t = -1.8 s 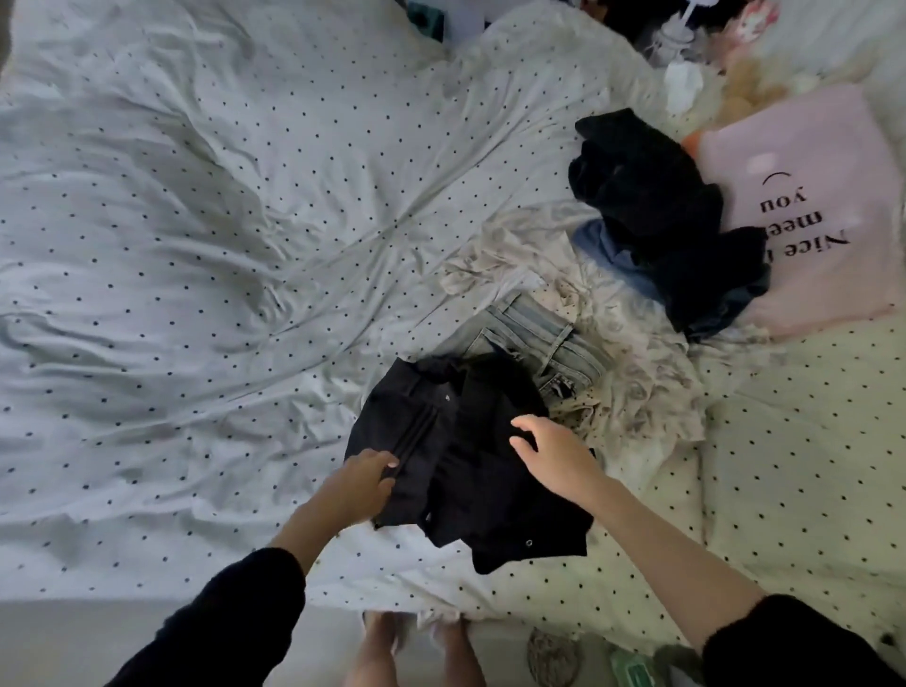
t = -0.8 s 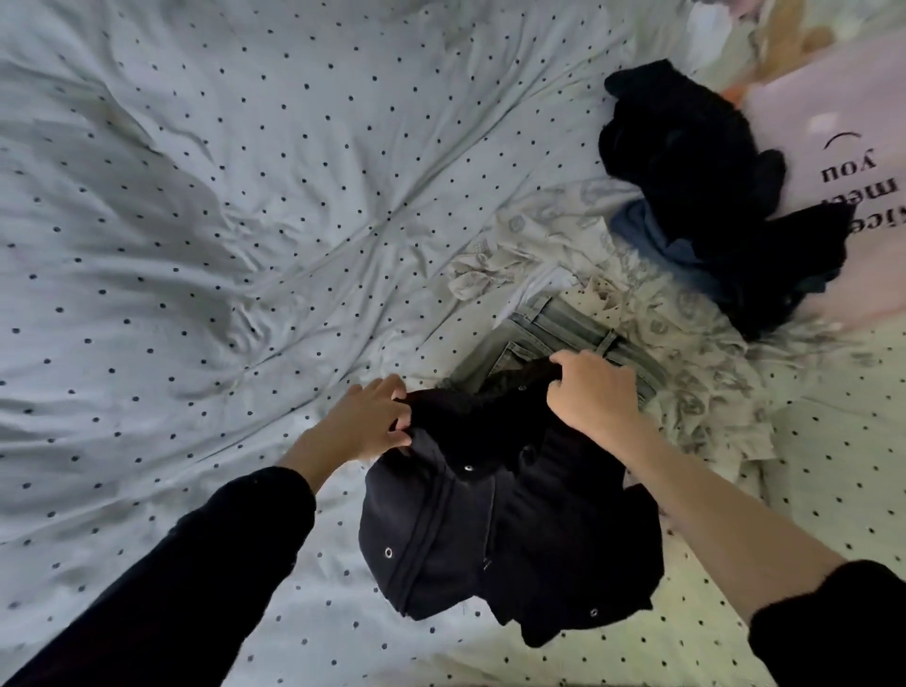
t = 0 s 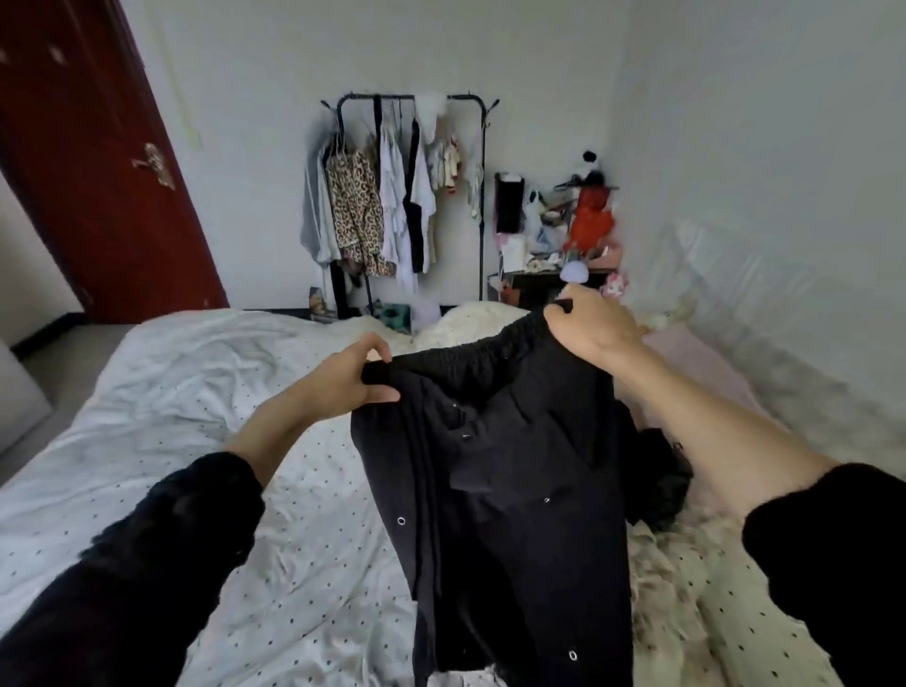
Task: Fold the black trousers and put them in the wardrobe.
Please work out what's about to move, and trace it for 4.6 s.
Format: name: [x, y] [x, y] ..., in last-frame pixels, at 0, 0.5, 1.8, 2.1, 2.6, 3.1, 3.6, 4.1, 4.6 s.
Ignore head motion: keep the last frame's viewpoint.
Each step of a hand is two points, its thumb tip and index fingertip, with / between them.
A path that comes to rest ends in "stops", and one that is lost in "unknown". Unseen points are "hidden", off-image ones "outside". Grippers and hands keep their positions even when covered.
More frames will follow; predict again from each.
black trousers: [510, 510] [543, 322] outside outside [235, 343] [208, 501] [56, 542] [105, 571] [96, 567]
left hand: [398, 392]/[388, 365] [404, 66]/[385, 54] unknown
right hand: [552, 304]/[563, 317] outside/[692, 21] outside unknown

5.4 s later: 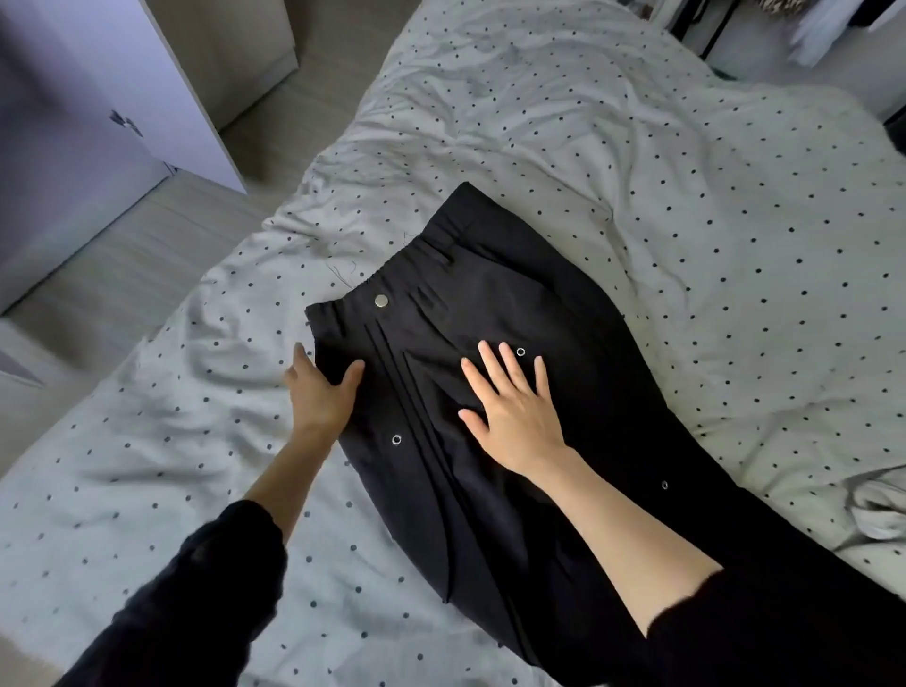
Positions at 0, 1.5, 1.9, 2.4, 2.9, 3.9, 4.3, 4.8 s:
black trousers: [552, 489] [634, 616] [653, 612] [719, 662] outside outside outside [669, 674]
left hand: [361, 360]/[306, 345] outside outside outside outside outside outside outside
right hand: [463, 407]/[466, 354] outside outside outside outside outside outside outside

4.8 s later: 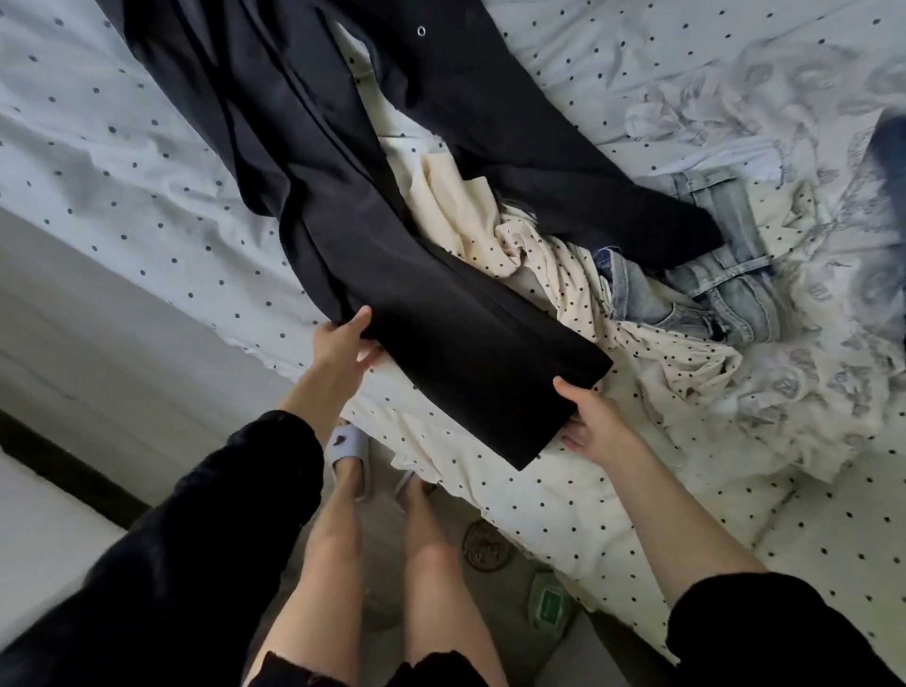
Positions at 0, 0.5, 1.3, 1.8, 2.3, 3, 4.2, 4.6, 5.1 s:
black trousers: [311, 99] [301, 73] [310, 103] [310, 58] [319, 55] [356, 80] [307, 87] [305, 88] [335, 2]
left hand: [369, 314]/[369, 318] [340, 350]/[352, 351] [378, 371]/[393, 369] [424, 340]/[438, 339] [456, 345]/[470, 344] [437, 284]/[482, 284] [412, 320]/[405, 300] [566, 214]/[541, 224] [608, 299]/[600, 305]
right hand: [547, 383]/[557, 394] [544, 434]/[541, 436] [533, 365]/[534, 371] [596, 329]/[592, 331] [610, 339]/[614, 338] [650, 337]/[637, 341] [673, 246]/[695, 243] [668, 225]/[657, 238] [787, 260]/[786, 282]

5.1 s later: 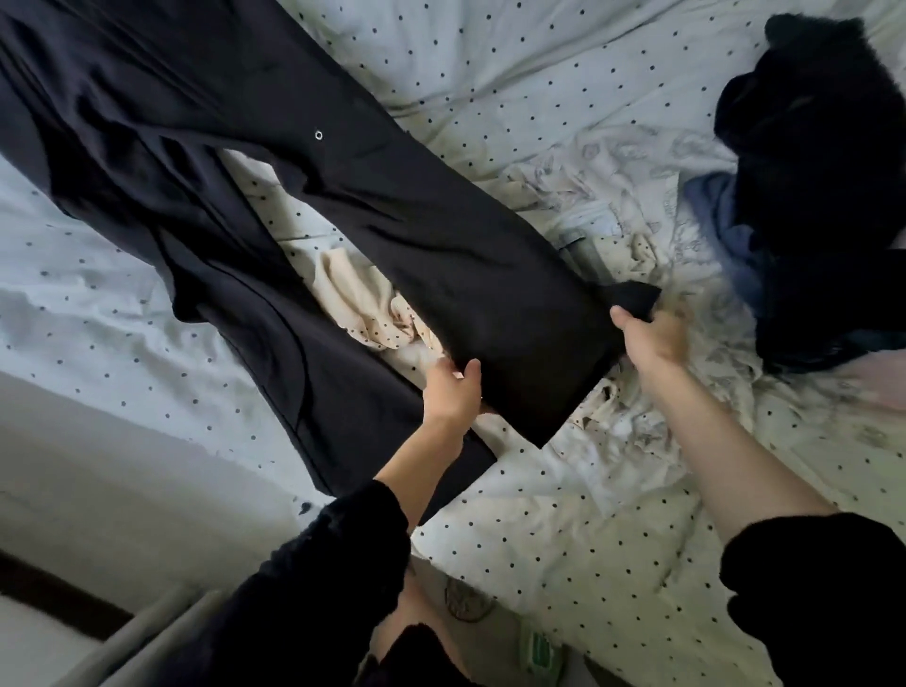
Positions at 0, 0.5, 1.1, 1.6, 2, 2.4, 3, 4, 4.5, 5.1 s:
black trousers: [234, 142] [231, 160] [275, 257] [258, 257] [245, 238] [245, 238] [231, 197] [241, 168] [199, 175] [221, 200]
left hand: [472, 361]/[472, 364] [439, 392]/[445, 393] [343, 441]/[333, 451] [316, 487]/[320, 478] [176, 332]/[185, 325] outside/[11, 109] outside outside outside outside
right hand: [616, 307]/[623, 323] [559, 347]/[578, 353] [449, 536]/[422, 527] [399, 507]/[392, 481] [269, 319]/[274, 298] [92, 62]/[130, 42] outside outside outside outside

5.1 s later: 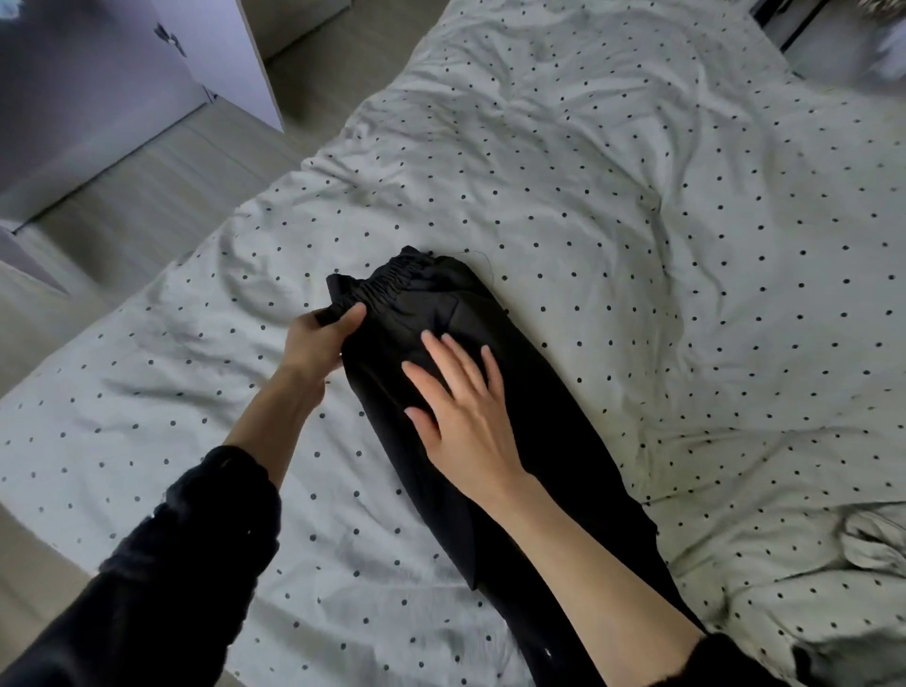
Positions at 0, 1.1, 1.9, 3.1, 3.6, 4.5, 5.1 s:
black trousers: [531, 496] [550, 520] [540, 519] [542, 532] [516, 529] [606, 653] outside
left hand: [363, 304]/[368, 311] [339, 339]/[332, 346] [368, 383]/[365, 399] [378, 340]/[369, 337] [459, 382]/[455, 383] [500, 488]/[485, 435] [651, 661]/[648, 613]
right hand: [413, 409]/[410, 366] [492, 581]/[529, 533] [575, 631]/[584, 603] [474, 504]/[492, 445] [636, 440]/[576, 428] [544, 598]/[563, 545] outside/[681, 648]

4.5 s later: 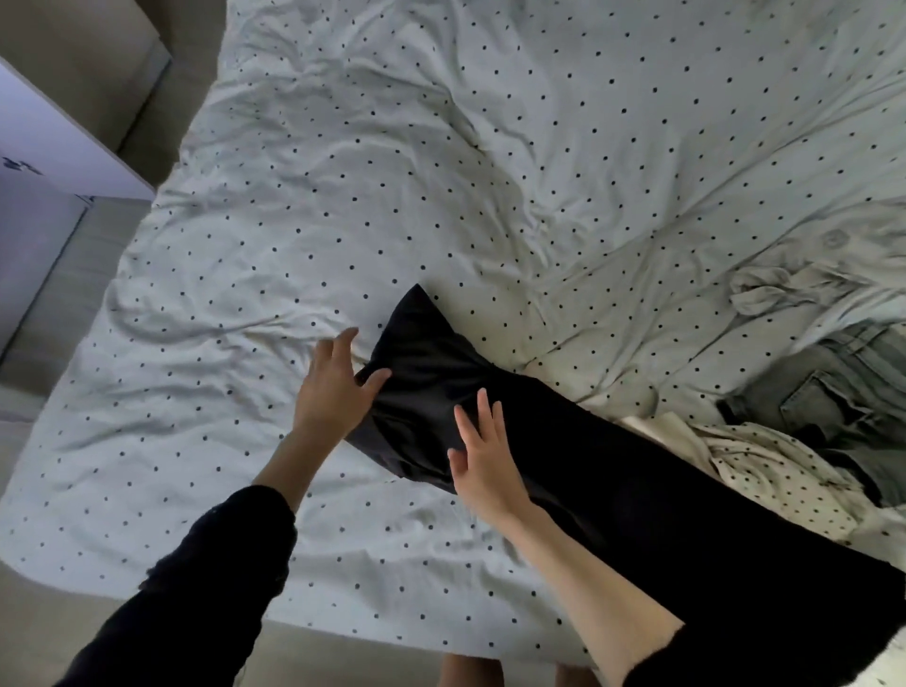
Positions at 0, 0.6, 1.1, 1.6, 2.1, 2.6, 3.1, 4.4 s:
black trousers: [580, 482] [679, 527] [696, 537] [667, 534] [812, 611] [824, 621] [792, 598] [773, 590]
left hand: [382, 374]/[358, 342] [537, 441]/[527, 409] [525, 456]/[504, 435] [556, 464]/[539, 442] [781, 569]/[754, 507] [771, 610]/[754, 551] [733, 653]/[739, 554] [727, 559]/[700, 546]
right hand: [453, 440]/[460, 397] [634, 431]/[587, 431] [610, 527]/[611, 482] [615, 508]/[610, 483] [880, 597]/[825, 579] [853, 631]/[885, 600] [823, 624]/[882, 595] [866, 614]/[845, 632]

